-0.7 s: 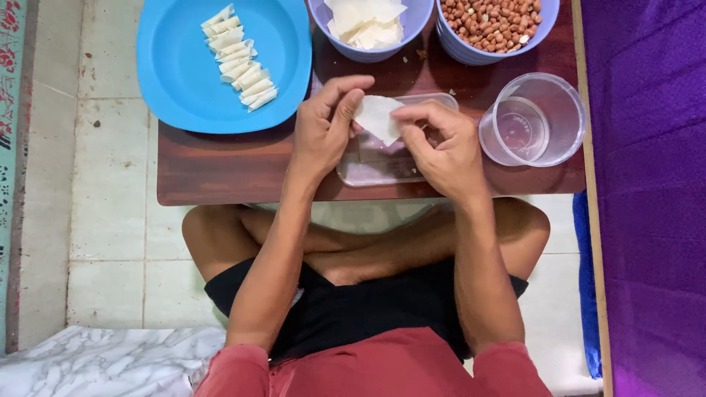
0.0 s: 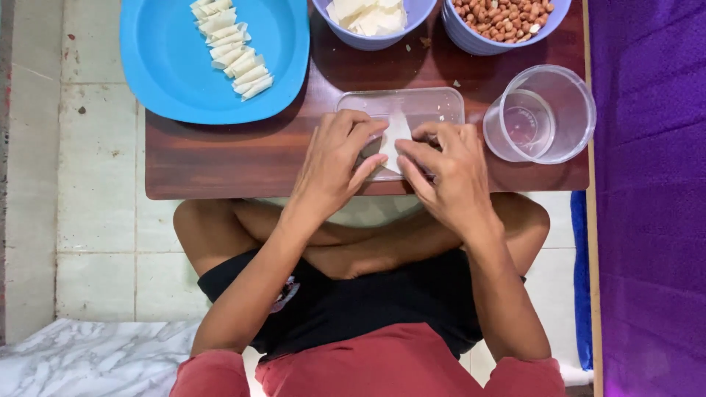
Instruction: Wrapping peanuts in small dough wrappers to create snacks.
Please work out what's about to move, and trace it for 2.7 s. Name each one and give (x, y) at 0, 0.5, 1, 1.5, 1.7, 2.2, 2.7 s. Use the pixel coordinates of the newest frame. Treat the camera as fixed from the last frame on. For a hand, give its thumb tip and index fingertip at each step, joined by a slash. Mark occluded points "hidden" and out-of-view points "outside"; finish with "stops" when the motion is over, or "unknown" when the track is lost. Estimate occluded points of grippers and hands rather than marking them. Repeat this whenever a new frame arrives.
white triangular dough wrapper: (395, 141) (394, 124) (397, 123) (402, 141) stops
left hand: (386, 158)/(387, 126) (384, 150)/(385, 129) (385, 147)/(386, 121) (458, 30)/outside (458, 35)/(479, 7) (469, 23)/(482, 2) (470, 22)/(485, 2)
right hand: (403, 155)/(397, 146) (404, 137)/(403, 130) (415, 133)/(411, 129) (496, 1)/outside outside (496, 24)/outside (544, 29)/(533, 15)

